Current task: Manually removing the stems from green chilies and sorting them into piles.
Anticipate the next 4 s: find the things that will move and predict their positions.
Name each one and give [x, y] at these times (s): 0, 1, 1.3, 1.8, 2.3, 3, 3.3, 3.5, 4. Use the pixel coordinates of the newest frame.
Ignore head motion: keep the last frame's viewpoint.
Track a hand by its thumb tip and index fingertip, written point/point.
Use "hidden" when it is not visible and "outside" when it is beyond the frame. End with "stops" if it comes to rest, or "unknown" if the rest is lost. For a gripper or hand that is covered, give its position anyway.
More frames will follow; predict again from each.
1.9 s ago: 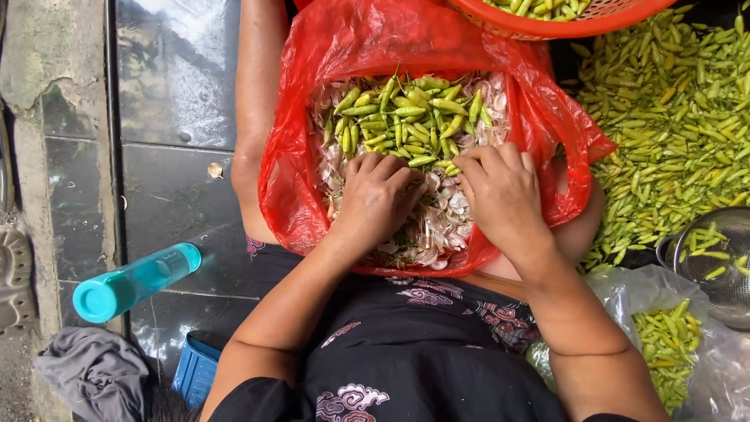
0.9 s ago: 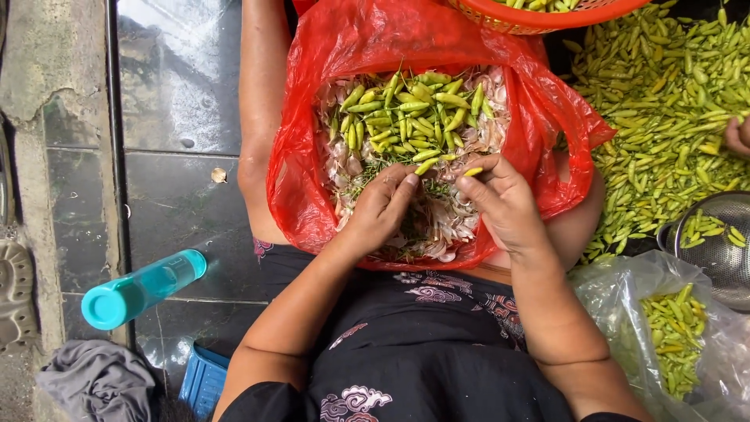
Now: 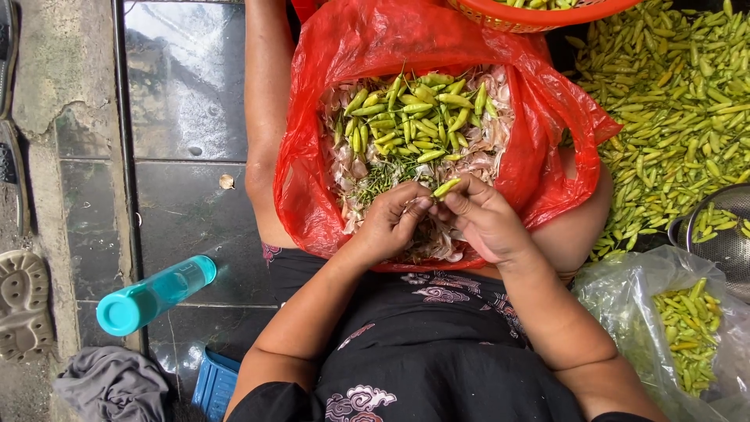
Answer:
small green chili: [445, 188] [490, 183] [487, 188] [483, 188] hidden hidden hidden hidden hidden
small green chili: hidden hidden hidden [455, 184] [512, 177] hidden hidden hidden hidden
handful of green chilies: hidden hidden hidden hidden [511, 168] [489, 187] [478, 195] [475, 197] [478, 190]
left hand: [428, 199]/[434, 211] [411, 188]/[413, 176] [426, 164]/[420, 156] [438, 193]/[433, 189] [438, 181]/[441, 166] [451, 178]/[446, 180] [442, 185]/[441, 190] [439, 188]/[438, 196] [436, 149]/[436, 140]
right hand: [450, 195]/[447, 196] [499, 171]/[493, 163] [490, 175]/[485, 167] [457, 184]/[454, 176] [524, 159]/[514, 150] [458, 191]/[464, 169] [448, 194]/[449, 186] [448, 198]/[448, 192] [482, 182]/[476, 171]

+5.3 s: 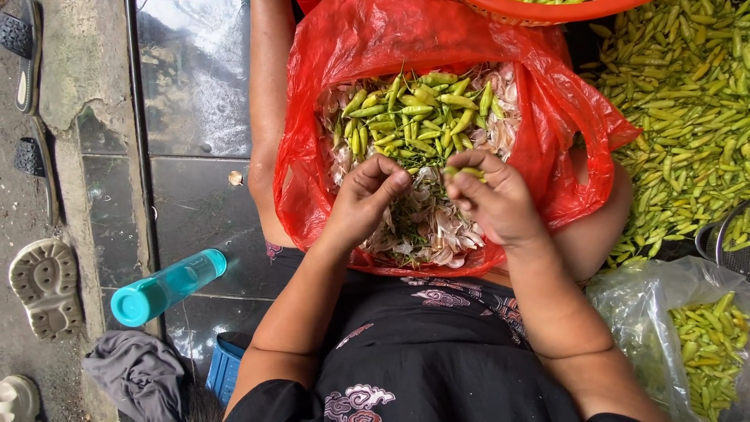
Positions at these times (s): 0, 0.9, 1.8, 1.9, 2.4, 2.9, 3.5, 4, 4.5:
handful of green chilies: [469, 175] [437, 171] [436, 179] [435, 180] [434, 184] [430, 171] [431, 170] [435, 174] [461, 166]
left hand: [407, 175]/[407, 180] [404, 174]/[407, 165] [388, 165]/[379, 155] [388, 164]/[380, 154] [385, 161]/[378, 144] [407, 178]/[401, 155] [412, 182]/[407, 174] [396, 188]/[396, 186] [377, 161]/[380, 157]
right hand: [459, 176]/[452, 162] [418, 175]/[407, 165] [408, 177]/[407, 168] [405, 184]/[402, 172] [422, 166]/[417, 161] [407, 172]/[409, 160] [412, 166]/[408, 157] [414, 172]/[403, 166] [461, 137]/[448, 148]

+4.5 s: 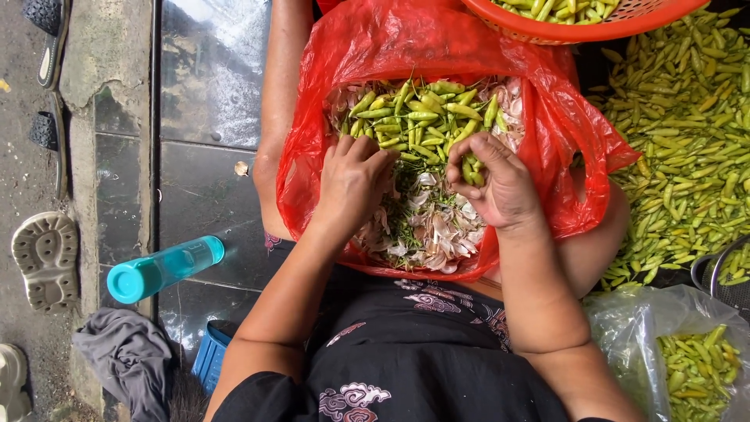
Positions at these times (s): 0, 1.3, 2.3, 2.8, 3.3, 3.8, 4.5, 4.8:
handful of green chilies: [473, 171] [466, 157] [494, 158] [463, 166] [453, 182] [473, 167] [465, 169] [468, 173]
left hand: [391, 161]/[394, 157] [420, 162]/[413, 155] [417, 163]/[423, 156] [416, 168]/[414, 165] [417, 170]/[410, 170] [424, 186]/[423, 184] [423, 189]/[414, 183] [421, 140]/[415, 139]
right hand: [476, 143]/[463, 153] [451, 154]/[447, 150] [507, 127]/[494, 136] [451, 152]/[442, 141] [423, 171]/[428, 166] [477, 144]/[466, 141] [483, 136]/[455, 149] [483, 132]/[456, 150]

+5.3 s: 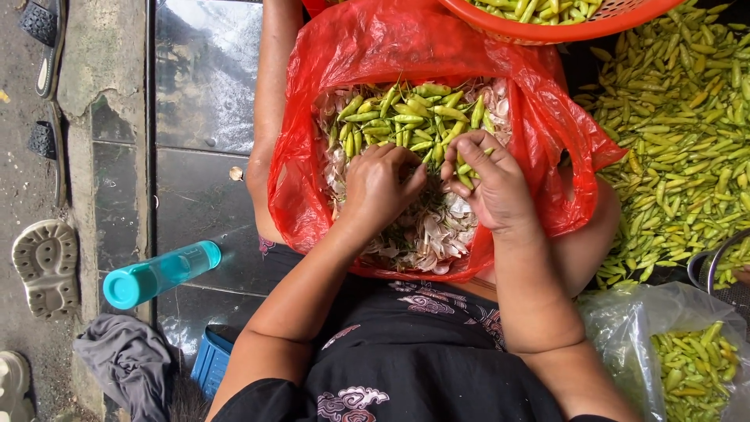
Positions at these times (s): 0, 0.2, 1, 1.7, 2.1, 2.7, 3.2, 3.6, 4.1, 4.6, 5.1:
handful of green chilies: [469, 169] [462, 162] [453, 178] [457, 169] [452, 180] [452, 174] [453, 177] [436, 199] [458, 172] [439, 186] [446, 180]
small green chili: hidden hidden hidden hidden hidden [422, 172] [420, 174] [404, 177] hidden hidden hidden
left hand: [423, 169]/[412, 168] [422, 178]/[413, 174] [411, 179]/[407, 182] [389, 162]/[387, 158] [401, 168]/[395, 164] [402, 188]/[404, 187] [404, 188]/[410, 194] [398, 182]/[401, 191] [375, 174]/[365, 175] [394, 180]/[389, 170] [403, 181]/[398, 176]
right hand: [465, 143]/[456, 144] [436, 160]/[438, 149] [424, 167]/[423, 166] [483, 134]/[452, 148] [451, 148]/[440, 153] [427, 172]/[425, 161] [429, 173]/[425, 163] [415, 186]/[405, 179] [466, 145]/[455, 152] [436, 159]/[431, 162] [417, 178]/[418, 170]

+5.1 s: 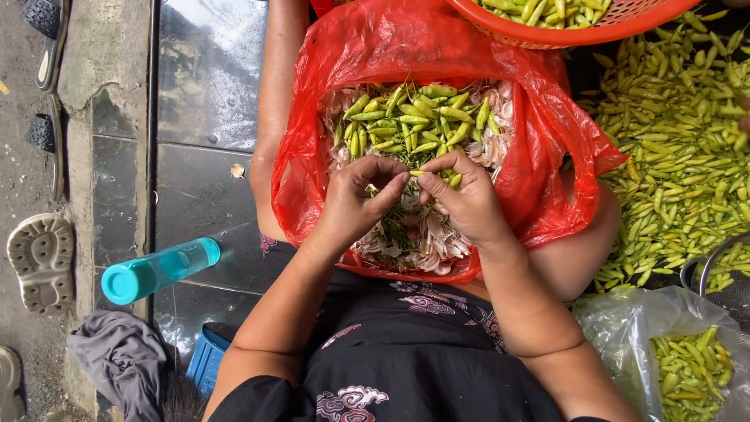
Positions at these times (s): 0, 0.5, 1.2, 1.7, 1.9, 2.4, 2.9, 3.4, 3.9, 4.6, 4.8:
handful of green chilies: [451, 178] [451, 184] [531, 124] hidden hidden hidden hidden hidden hidden hidden hidden
small green chili: hidden hidden hidden hidden hidden [463, 134] [432, 189] [436, 205] hidden hidden hidden
left hand: [409, 179]/[404, 173] [410, 184]/[407, 182] [405, 199]/[395, 190] [370, 165]/[365, 161] [369, 159]/[364, 152] [390, 174]/[386, 160] [410, 197]/[412, 196] [412, 195]/[411, 199] [415, 195]/[410, 178] [410, 192]/[421, 205] [413, 197]/[416, 219]
right hand: [422, 176]/[424, 168] [421, 178]/[423, 172] [516, 94]/[516, 93] outside [520, 50]/[510, 41] [461, 145]/[459, 133] [432, 195]/[427, 181] [432, 200]/[427, 194] [493, 146]/[484, 130] [466, 174]/[457, 171] [451, 189]/[441, 186]

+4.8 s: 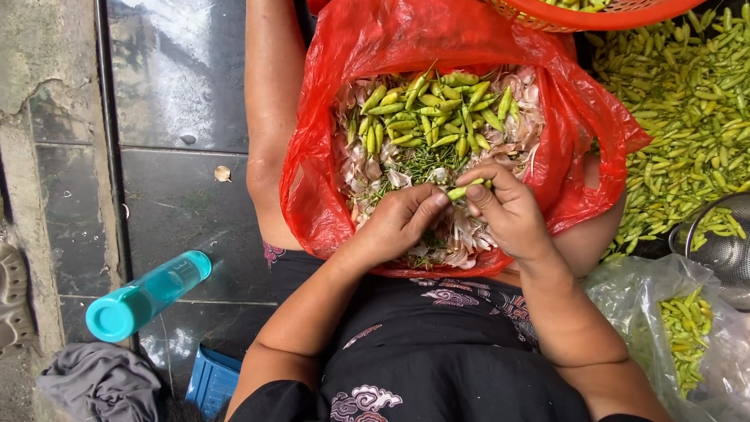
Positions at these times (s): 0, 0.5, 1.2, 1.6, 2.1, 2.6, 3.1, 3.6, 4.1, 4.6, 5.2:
long green chili: [465, 189] [458, 192] [502, 150] [487, 202] hidden hidden hidden hidden hidden hidden hidden
small green chili: hidden hidden [463, 144] [461, 183] hidden hidden hidden hidden hidden hidden hidden
handful of green chilies: hidden hidden hidden hidden [491, 155] [474, 195] [481, 195] [464, 211] [503, 178] [480, 159] [485, 185]
left hand: [441, 197]/[441, 218] [440, 203]/[443, 221] [448, 210]/[446, 203] [451, 205]/[456, 201] [443, 198]/[447, 194] [441, 189]/[437, 177] [437, 196]/[433, 192] [432, 189]/[426, 190] [422, 186]/[422, 182] [417, 182]/[424, 178] [440, 197]/[441, 199]
right hand: [470, 183]/[458, 180] [472, 174]/[455, 180] [479, 148]/[480, 140] [473, 175]/[464, 171] [464, 147]/[475, 138] [456, 187]/[457, 178] [449, 196]/[447, 189] [443, 198]/[451, 193] [501, 159]/[500, 153] [465, 152]/[465, 139] [461, 184]/[458, 178]

